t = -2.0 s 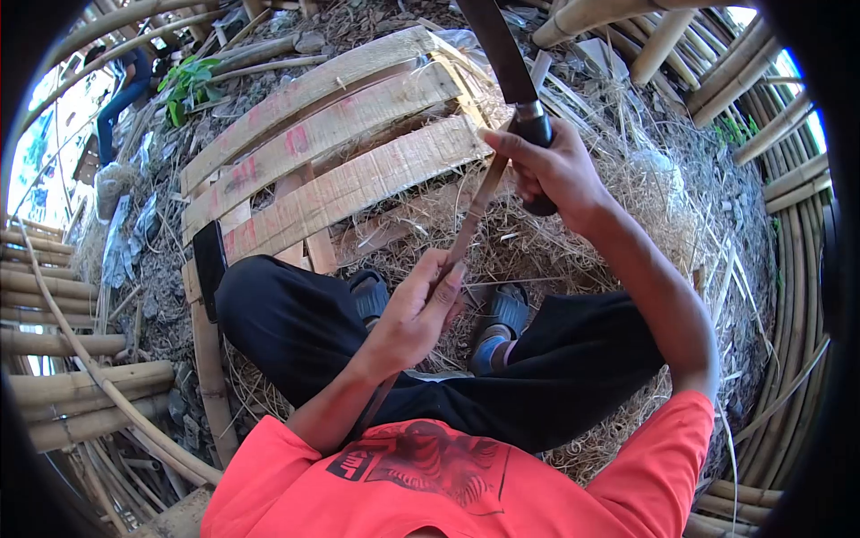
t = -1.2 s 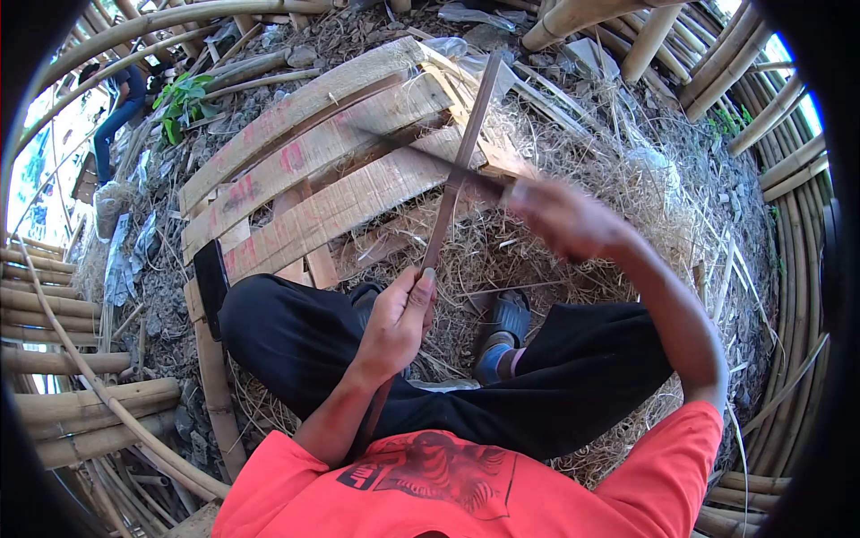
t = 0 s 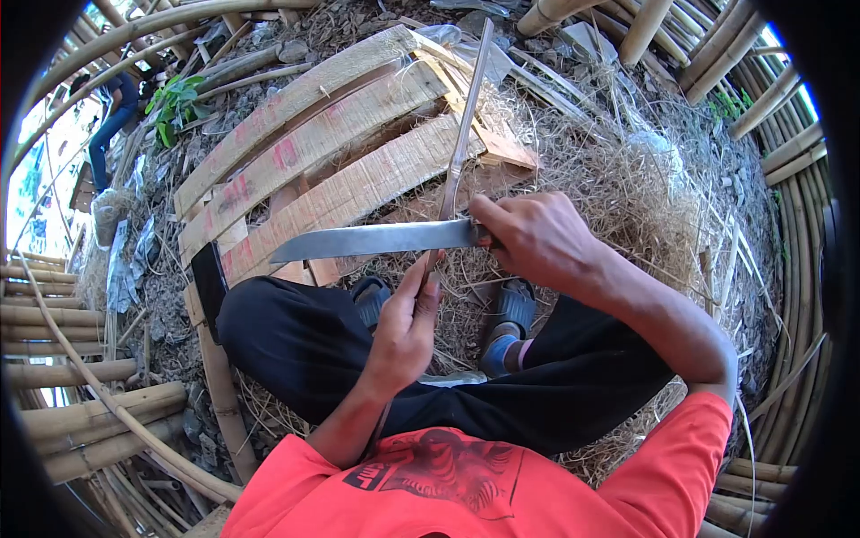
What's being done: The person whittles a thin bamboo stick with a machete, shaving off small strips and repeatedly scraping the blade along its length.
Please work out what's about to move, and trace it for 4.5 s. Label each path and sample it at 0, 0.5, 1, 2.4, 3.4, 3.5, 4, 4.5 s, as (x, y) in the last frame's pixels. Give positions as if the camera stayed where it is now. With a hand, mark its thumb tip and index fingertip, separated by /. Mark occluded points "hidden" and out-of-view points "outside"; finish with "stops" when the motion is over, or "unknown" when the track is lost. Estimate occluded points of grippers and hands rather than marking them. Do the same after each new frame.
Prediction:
machete with black handle: (403, 237) (435, 196) (455, 148) (439, 228) (466, 215) (464, 170) (549, 66) (608, 75)
thin bamboo stick: (437, 245) (441, 243) (452, 239) (439, 230) (472, 240) (463, 239) (484, 258) (488, 240)
left hand: (435, 285)/(435, 249) (437, 282)/(433, 258) (424, 291)/(446, 300) (420, 293)/(430, 315) (454, 300)/(458, 316) (449, 303)/(454, 320) (459, 316)/(465, 333) (450, 305)/(459, 330)
right hand: (486, 231)/(491, 216) (512, 192)/(520, 190) (535, 159)/(548, 158) (512, 193)/(523, 195) (529, 174)/(535, 182) (543, 151)/(548, 161) (603, 95)/(604, 104) (606, 124)/(615, 135)

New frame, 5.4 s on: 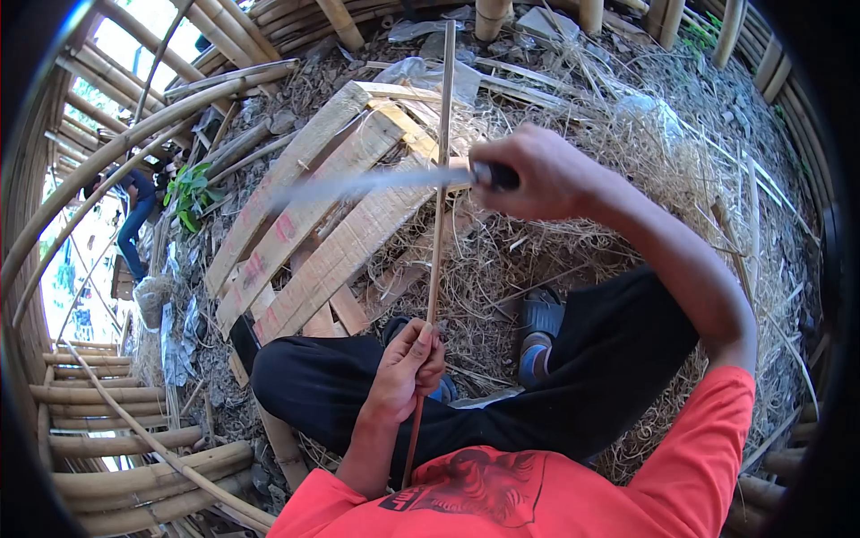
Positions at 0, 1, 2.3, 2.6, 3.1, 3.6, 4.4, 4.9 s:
machete with black handle: (403, 179) (426, 216) (538, 43) (520, 145) (412, 278) (434, 133) (385, 223) (413, 101)
thin bamboo stick: (437, 262) (432, 263) (455, 262) (446, 266) (423, 256) (445, 282) (405, 264) (402, 283)
left hand: (425, 329)/(433, 345) (425, 330)/(432, 347) (441, 336)/(453, 339) (430, 322)/(446, 321) (418, 334)/(430, 348) (425, 342)/(439, 362) (398, 279)/(417, 303) (392, 292)/(409, 326)
right hand: (485, 191)/(500, 186) (507, 188)/(518, 192) (541, 89)/(554, 108) (514, 161)/(529, 165) (483, 231)/(484, 232) (510, 141)/(515, 154) (440, 248)/(452, 229) (489, 122)/(495, 136)

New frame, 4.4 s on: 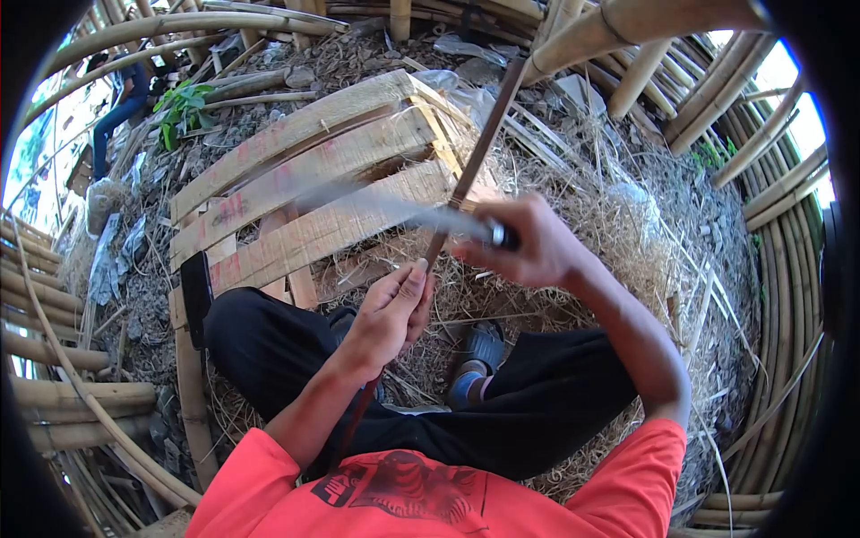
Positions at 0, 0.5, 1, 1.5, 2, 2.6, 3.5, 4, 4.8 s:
machete with black handle: (423, 215) (475, 118) (427, 217) (416, 263) (551, 175) (397, 257) (584, 111) (399, 276) (575, 162)
thin bamboo stick: (430, 258) (420, 275) (422, 272) (435, 269) (445, 269) (427, 262) (416, 267) (424, 265) (392, 264)
left hand: (420, 270)/(427, 298) (407, 280)/(412, 317) (408, 271)/(410, 306) (416, 283)/(414, 320) (422, 283)/(423, 319) (409, 270)/(415, 301) (402, 277)/(412, 304) (405, 281)/(413, 309) (378, 268)/(397, 289)
right hand: (468, 255)/(480, 243) (531, 166)/(530, 179) (508, 216)/(504, 214) (496, 243)/(491, 239) (541, 174)/(558, 192) (482, 256)/(480, 247) (573, 154)/(581, 182) (478, 253)/(479, 241) (560, 160)/(572, 179)

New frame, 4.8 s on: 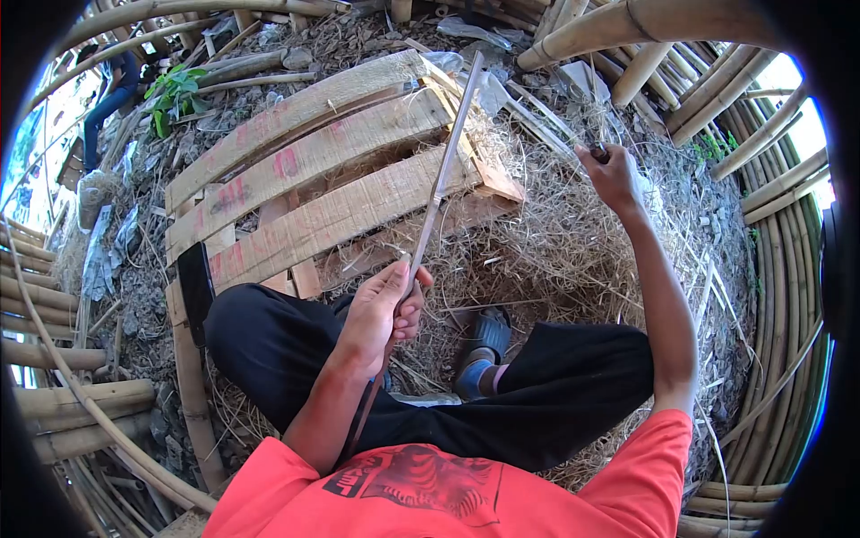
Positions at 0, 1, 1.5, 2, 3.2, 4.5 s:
machete with black handle: (595, 153) (530, 65) (562, 168) (529, 77) (508, 49) (353, 228)
thin bamboo stick: (418, 256) (430, 273) (445, 259) (457, 278) (370, 193) (392, 195)
left hand: (403, 260)/(423, 282) (420, 300)/(424, 317) (434, 282)/(441, 295) (438, 324)/(437, 337) (343, 216)/(390, 252) (378, 233)/(388, 284)
right hand: (581, 150)/(591, 169) (571, 135)/(584, 145) (558, 169)/(564, 187) (582, 129)/(591, 140) (537, 163)/(540, 169) (459, 201)/(463, 181)

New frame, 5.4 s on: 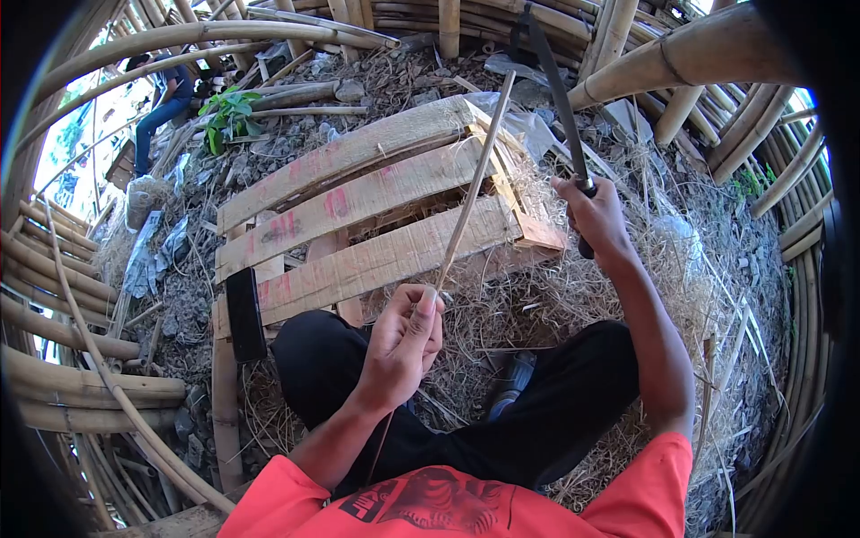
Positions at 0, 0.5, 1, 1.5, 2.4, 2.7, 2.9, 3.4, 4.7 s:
machete with black handle: (566, 118) (413, 293) (509, 146) (471, 170) (468, 206) (500, 149) (554, 103) (495, 183) (427, 289)
thin bamboo stick: (441, 280) (445, 270) (431, 291) (446, 296) (452, 294) (446, 297) (451, 306) (442, 293) (434, 295)
left hand: (426, 299)/(442, 309) (429, 304)/(443, 324) (425, 306)/(434, 325) (436, 321)/(438, 340) (442, 339)/(439, 342) (436, 335)/(433, 337) (435, 347)/(432, 349) (434, 326)/(435, 334) (420, 325)/(424, 343)
right hand: (557, 182)/(569, 209) (501, 273)/(507, 258) (571, 185)/(571, 185) (548, 186)/(545, 188) (561, 198)/(555, 200) (570, 182)/(567, 181) (592, 156)/(596, 164) (572, 207)/(573, 208) (511, 267)/(513, 262)

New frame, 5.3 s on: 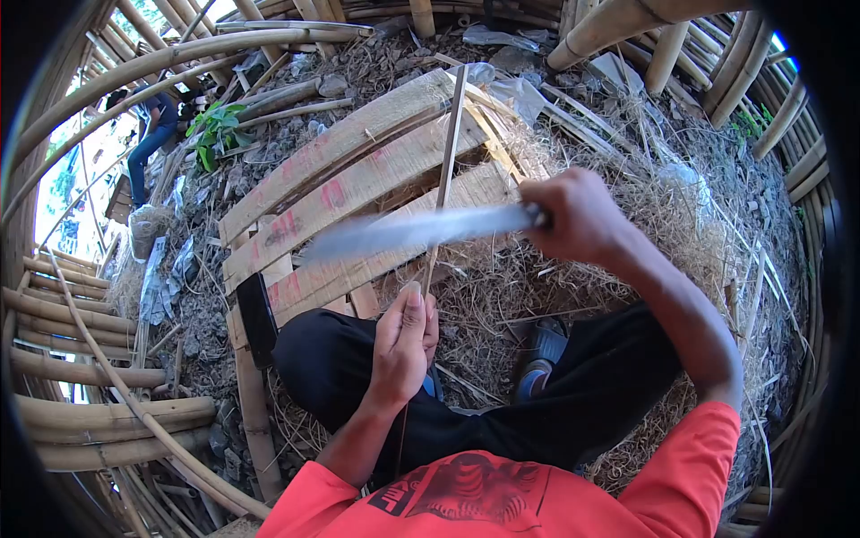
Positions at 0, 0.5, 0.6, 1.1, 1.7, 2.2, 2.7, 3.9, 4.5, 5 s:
machete with black handle: (441, 226) (448, 235) (548, 63) (440, 215) (494, 116) (608, 146) (468, 198) (437, 269) (477, 129) (479, 171)
thin bamboo stick: (429, 272) (420, 273) (432, 288) (428, 275) (423, 288) (426, 274) (417, 274) (441, 273) (409, 283) (439, 287)
left hand: (414, 292)/(431, 319) (413, 291)/(423, 317) (414, 312)/(423, 338) (419, 296)/(434, 319) (423, 311)/(424, 325) (414, 294)/(438, 319) (401, 290)/(419, 326) (425, 295)/(440, 330) (406, 290)/(420, 317) (425, 297)/(441, 318)
right hand: (533, 216)/(536, 218) (523, 202)/(529, 198) (600, 110)/(610, 117) (531, 205)/(537, 208) (566, 130)/(572, 141) (601, 152)/(610, 159) (551, 192)/(558, 197) (516, 237)/(522, 234) (555, 132)/(569, 145) (549, 189)/(560, 195)

